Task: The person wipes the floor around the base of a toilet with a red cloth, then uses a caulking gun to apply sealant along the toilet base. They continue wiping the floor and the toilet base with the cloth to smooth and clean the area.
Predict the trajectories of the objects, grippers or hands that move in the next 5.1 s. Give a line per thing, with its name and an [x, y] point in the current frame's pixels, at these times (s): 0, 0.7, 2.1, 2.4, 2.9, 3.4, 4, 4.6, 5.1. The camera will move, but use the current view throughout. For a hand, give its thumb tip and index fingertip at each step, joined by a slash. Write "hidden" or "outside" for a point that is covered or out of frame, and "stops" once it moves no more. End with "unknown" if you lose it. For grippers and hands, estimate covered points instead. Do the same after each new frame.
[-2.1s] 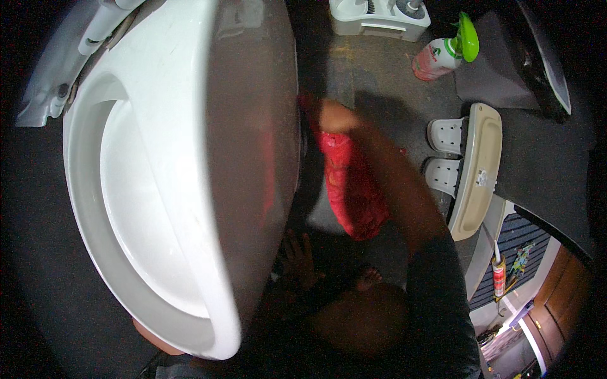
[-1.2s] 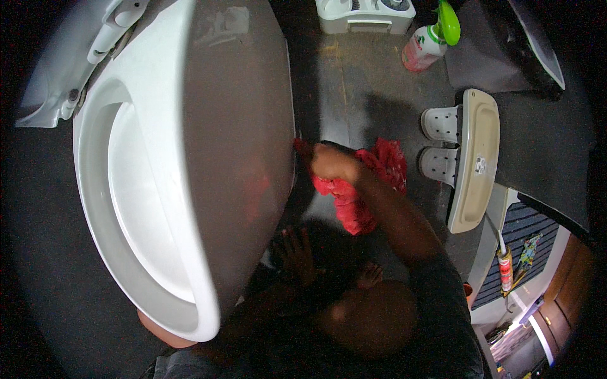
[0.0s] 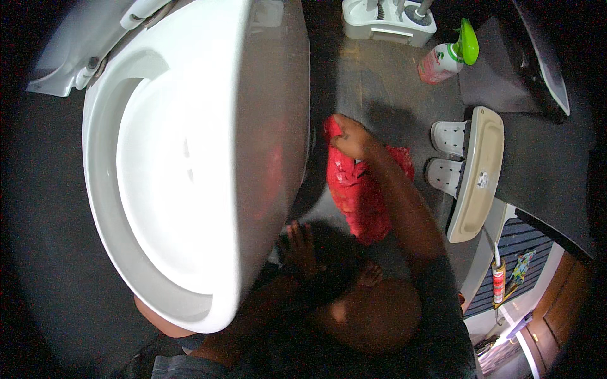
red cloth: [358, 189] [360, 195] [364, 193] [366, 199] [381, 207] [372, 228] [366, 205] [368, 192] [370, 196]
left hand: [323, 259]/[305, 224] [321, 255]/[308, 224] [326, 259]/[309, 223] [323, 249]/[309, 221] [350, 235]/[356, 232] [337, 211]/[344, 212] [341, 195]/[348, 181] [347, 177]/[351, 163] [345, 198]/[354, 184]
right hand: [332, 142]/[331, 123] [336, 138]/[337, 145] [347, 142]/[342, 142] [372, 180]/[374, 157] [386, 233]/[374, 230] [372, 211]/[365, 215] [351, 163]/[355, 166] [320, 149]/[345, 134] [336, 155]/[347, 144]

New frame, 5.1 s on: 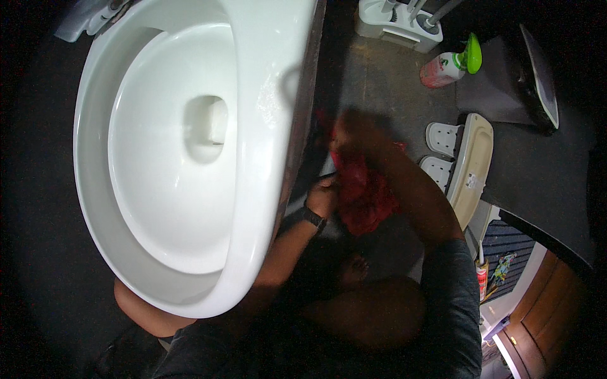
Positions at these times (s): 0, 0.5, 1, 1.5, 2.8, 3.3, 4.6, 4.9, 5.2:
red cloth: [360, 188] [362, 195] [352, 200] [349, 197] [361, 212] [355, 198] [346, 205] [343, 212] [339, 219]
left hand: [335, 188]/[345, 175] [332, 198]/[339, 198] [328, 215]/[334, 206] [331, 195]/[338, 187] [345, 188]/[346, 189] [330, 186]/[336, 185] [327, 206]/[333, 201] [325, 215]/[331, 211] [320, 226]/[326, 220]
right hand: [331, 144]/[343, 134] [328, 157]/[333, 146] [326, 147]/[325, 149] [323, 118]/[318, 123] [367, 192]/[364, 191] [352, 143]/[339, 144] [310, 146]/[304, 140] [312, 162]/[304, 154] [306, 169]/[298, 160]

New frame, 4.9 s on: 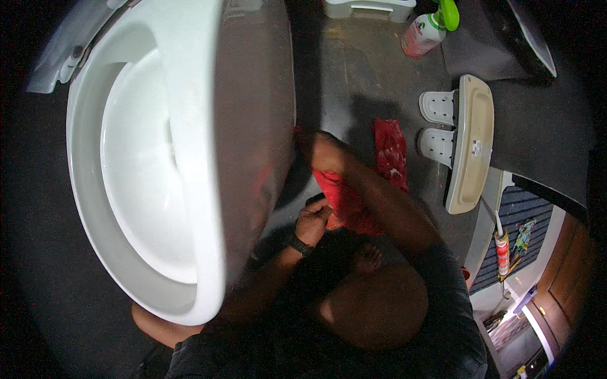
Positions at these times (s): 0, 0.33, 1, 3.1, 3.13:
red cloth: [349, 201] [346, 209] [337, 219] [348, 233] [347, 234]
left hand: [330, 207]/[335, 202] [327, 219]/[333, 212] [326, 230]/[330, 224] [298, 259]/[301, 252] [298, 260]/[301, 253]
right hand: [310, 155]/[301, 149] [304, 163]/[295, 156] [299, 180]/[292, 174] [299, 98]/[291, 66] [298, 97]/[291, 65]

